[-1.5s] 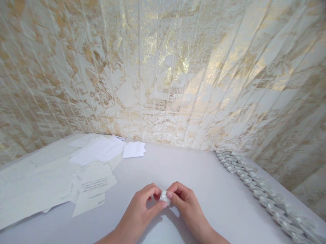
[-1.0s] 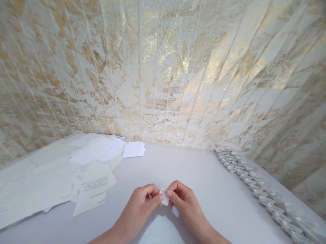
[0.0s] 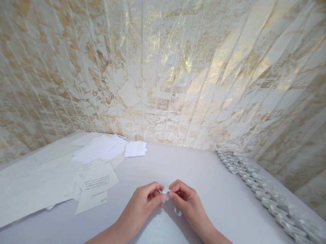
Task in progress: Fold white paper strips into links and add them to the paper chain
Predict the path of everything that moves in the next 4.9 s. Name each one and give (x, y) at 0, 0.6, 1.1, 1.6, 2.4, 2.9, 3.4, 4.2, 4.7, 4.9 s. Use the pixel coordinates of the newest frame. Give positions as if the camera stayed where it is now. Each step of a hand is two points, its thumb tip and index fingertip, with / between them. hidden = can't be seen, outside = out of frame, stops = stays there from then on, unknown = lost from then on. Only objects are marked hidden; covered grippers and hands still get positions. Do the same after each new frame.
small folded printed paper link: (166, 192) (164, 192) (163, 198) (164, 202) (164, 203) (164, 202) (163, 203) (165, 203) (165, 203) (166, 195)
left hand: (167, 194)/(165, 198) (162, 192)/(162, 192) (156, 200)/(161, 199) (160, 203)/(162, 202) (160, 199)/(160, 204) (158, 199)/(158, 201) (157, 199)/(160, 199) (159, 198)/(161, 199) (159, 198)/(169, 195) (161, 196)/(163, 196)
right hand: (168, 191)/(170, 198) (167, 195)/(164, 193) (171, 201)/(163, 196) (167, 207)/(163, 201) (168, 202)/(167, 204) (168, 196)/(167, 201) (166, 200)/(166, 200) (170, 197)/(170, 198) (176, 202)/(169, 195) (170, 202)/(167, 195)

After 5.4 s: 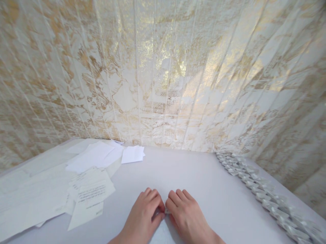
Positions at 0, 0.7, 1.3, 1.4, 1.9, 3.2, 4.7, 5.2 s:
small folded printed paper link: (166, 213) (166, 212) (165, 210) (167, 208) (165, 201) (167, 215) stops
left hand: (159, 212)/(162, 214) (160, 206)/(162, 210) (162, 207)/(165, 207) (164, 209)/(165, 207) (165, 206)/(166, 202) (161, 211)/(167, 215) (163, 211)/(164, 216) (161, 207)/(165, 203)
right hand: (172, 208)/(168, 211) (170, 204)/(172, 209) (171, 211)/(165, 212) (170, 209)/(165, 212) (169, 205)/(163, 205) (175, 210)/(169, 215) (172, 211)/(169, 214) (172, 209)/(168, 206)

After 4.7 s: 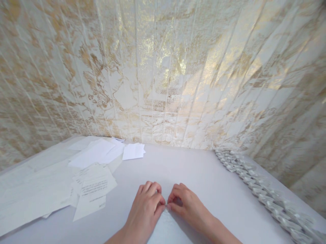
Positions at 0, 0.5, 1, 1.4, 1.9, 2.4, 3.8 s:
small folded printed paper link: (167, 208) (167, 208) (167, 205) (168, 197) (166, 206) (166, 207) (165, 201)
left hand: (163, 205)/(164, 209) (162, 201)/(165, 197) (165, 204)/(169, 203) (164, 197)/(163, 200) (160, 201)/(163, 206) (163, 204)/(164, 208) (166, 203)/(164, 203)
right hand: (172, 205)/(169, 207) (172, 202)/(168, 200) (175, 204)/(169, 200) (168, 198)/(166, 202) (170, 204)/(167, 205) (171, 205)/(168, 208) (169, 204)/(166, 205)

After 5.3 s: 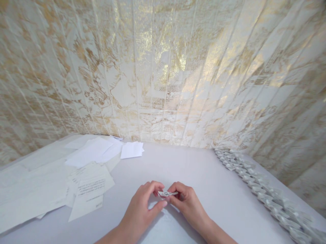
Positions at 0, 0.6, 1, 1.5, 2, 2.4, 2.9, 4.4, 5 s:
small folded printed paper link: (167, 194) (167, 199) (163, 195) (162, 196) (162, 196) (163, 197) (162, 198) (234, 170) hidden
left hand: (164, 199)/(164, 193) (163, 199)/(161, 210) (161, 197)/(163, 200) (156, 195)/(161, 193) (157, 201)/(162, 195) (159, 202)/(162, 195) (161, 195)/(163, 191) (161, 196)/(163, 194) (139, 209)/(147, 197)
right hand: (165, 196)/(166, 199) (166, 199)/(167, 208) (168, 191)/(167, 194) (169, 195)/(164, 192) (171, 201)/(163, 192) (172, 201)/(165, 194) (168, 196)/(164, 198) (238, 170)/(233, 169) (185, 217)/(176, 206)

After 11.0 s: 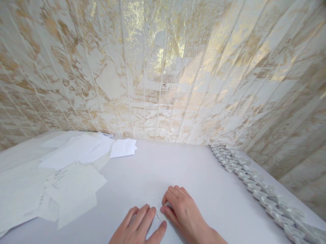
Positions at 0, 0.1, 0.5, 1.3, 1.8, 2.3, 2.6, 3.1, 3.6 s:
white paper slip with printed text: (158, 211) (158, 212) (163, 211) (165, 212) (163, 209) (161, 207) (161, 206) (163, 208) (167, 209)
right hand: (165, 207)/(164, 208) (166, 207)/(164, 208) (180, 215)/(163, 199) (178, 211)/(168, 219) (168, 210)/(172, 215) (169, 206)/(171, 211) (169, 207)/(171, 211) (171, 212)/(169, 207) (181, 205)/(173, 200)

